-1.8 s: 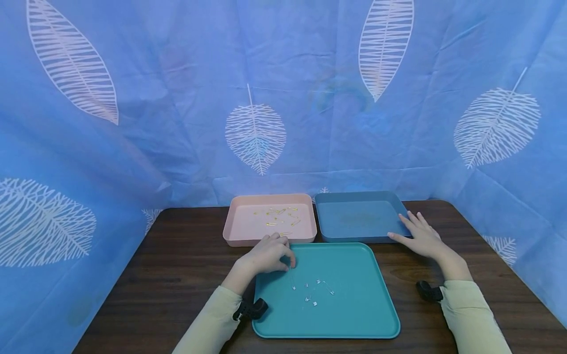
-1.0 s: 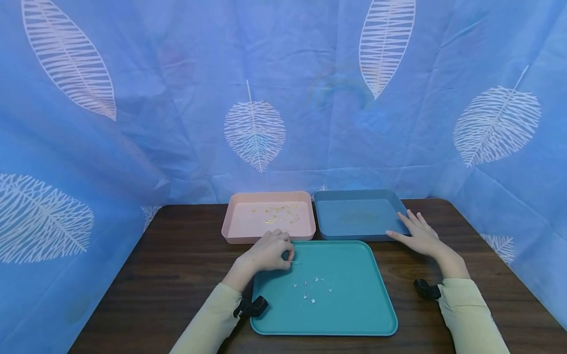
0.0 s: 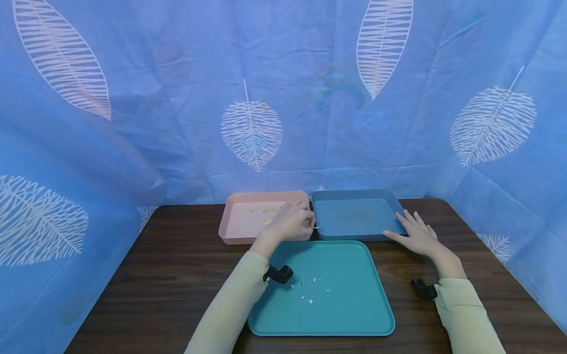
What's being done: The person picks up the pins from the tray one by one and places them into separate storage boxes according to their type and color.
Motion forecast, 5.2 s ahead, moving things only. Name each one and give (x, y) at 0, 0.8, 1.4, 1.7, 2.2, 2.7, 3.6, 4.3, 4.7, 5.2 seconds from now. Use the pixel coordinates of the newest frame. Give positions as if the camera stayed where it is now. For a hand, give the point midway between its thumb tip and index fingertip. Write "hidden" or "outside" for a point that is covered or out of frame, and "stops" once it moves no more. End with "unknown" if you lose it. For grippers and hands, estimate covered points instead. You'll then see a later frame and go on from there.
small silver pin: (316, 228) (329, 211) (327, 212) stops
small silver pin: (294, 285) (294, 285) (294, 285) (294, 285) (294, 285) (294, 285) (294, 285) (296, 283) (297, 283) (300, 267)
left hand: (317, 228) (331, 213) (334, 208) (331, 211) (319, 219) (310, 242) (303, 280) (297, 282) (295, 282) (300, 267)

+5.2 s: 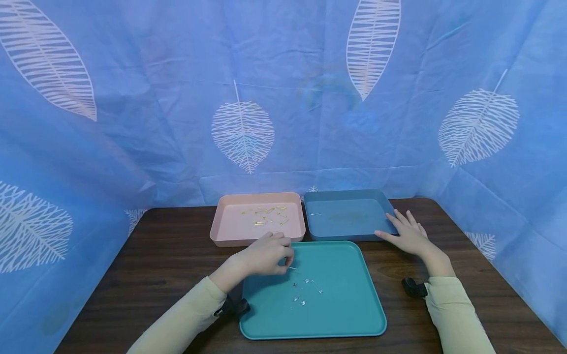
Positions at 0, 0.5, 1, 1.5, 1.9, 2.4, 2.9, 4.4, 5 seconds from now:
small silver pin: (292, 268) (304, 251) (315, 234) (323, 221) (325, 216) (321, 225) stops
left hand: (292, 268) (304, 250) (317, 234) (324, 221) (327, 217) (327, 215) (324, 219) (303, 281) (300, 288)

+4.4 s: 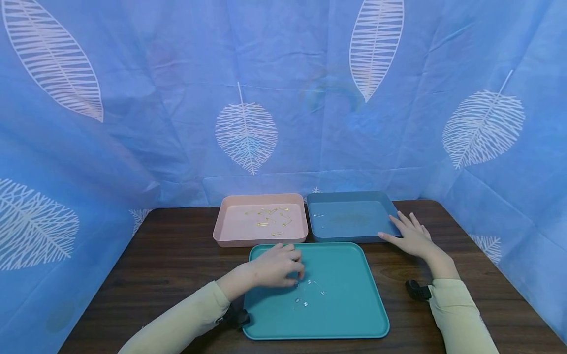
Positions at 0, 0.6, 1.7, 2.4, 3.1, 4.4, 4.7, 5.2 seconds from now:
small silver pin: hidden (298, 286) (303, 280) (317, 256) hidden hidden hidden hidden
left hand: (305, 282) (302, 289) (305, 278) (316, 254) (337, 236) (337, 215) stops

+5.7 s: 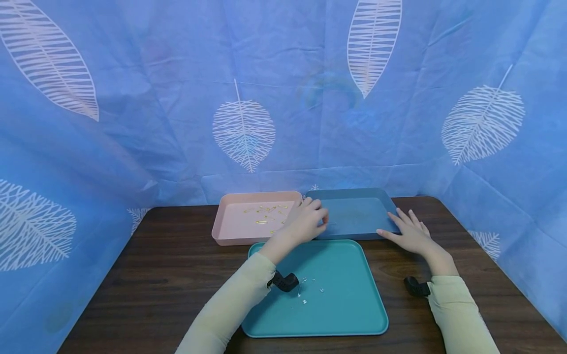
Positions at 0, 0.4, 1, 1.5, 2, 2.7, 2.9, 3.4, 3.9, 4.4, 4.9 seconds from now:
left hand: (332, 223) (319, 241) (307, 274) (302, 283) (303, 281) (308, 267) (311, 259) (322, 245) (335, 230) (339, 217) (338, 210)

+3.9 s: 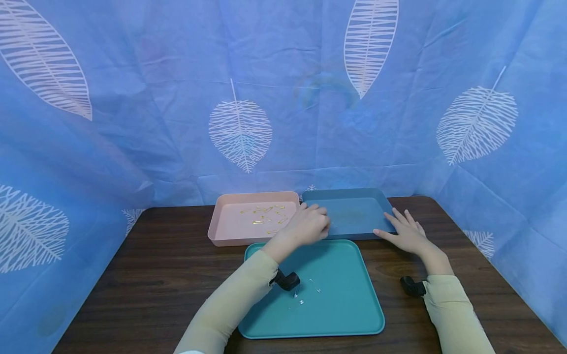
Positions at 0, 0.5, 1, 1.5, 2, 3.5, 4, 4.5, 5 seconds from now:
left hand: (332, 230) (335, 217) (335, 210) (334, 208) (336, 208) (320, 260) (309, 282) (304, 290) (300, 288)

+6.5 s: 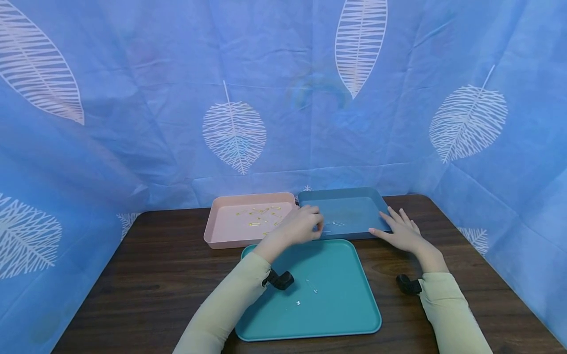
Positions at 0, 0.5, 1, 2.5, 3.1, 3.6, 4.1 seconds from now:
small silver pin: (326, 232) (327, 217) (325, 211) hidden hidden hidden hidden
left hand: (326, 232) (327, 219) (327, 212) (327, 218) (324, 247) (319, 276) (315, 284)

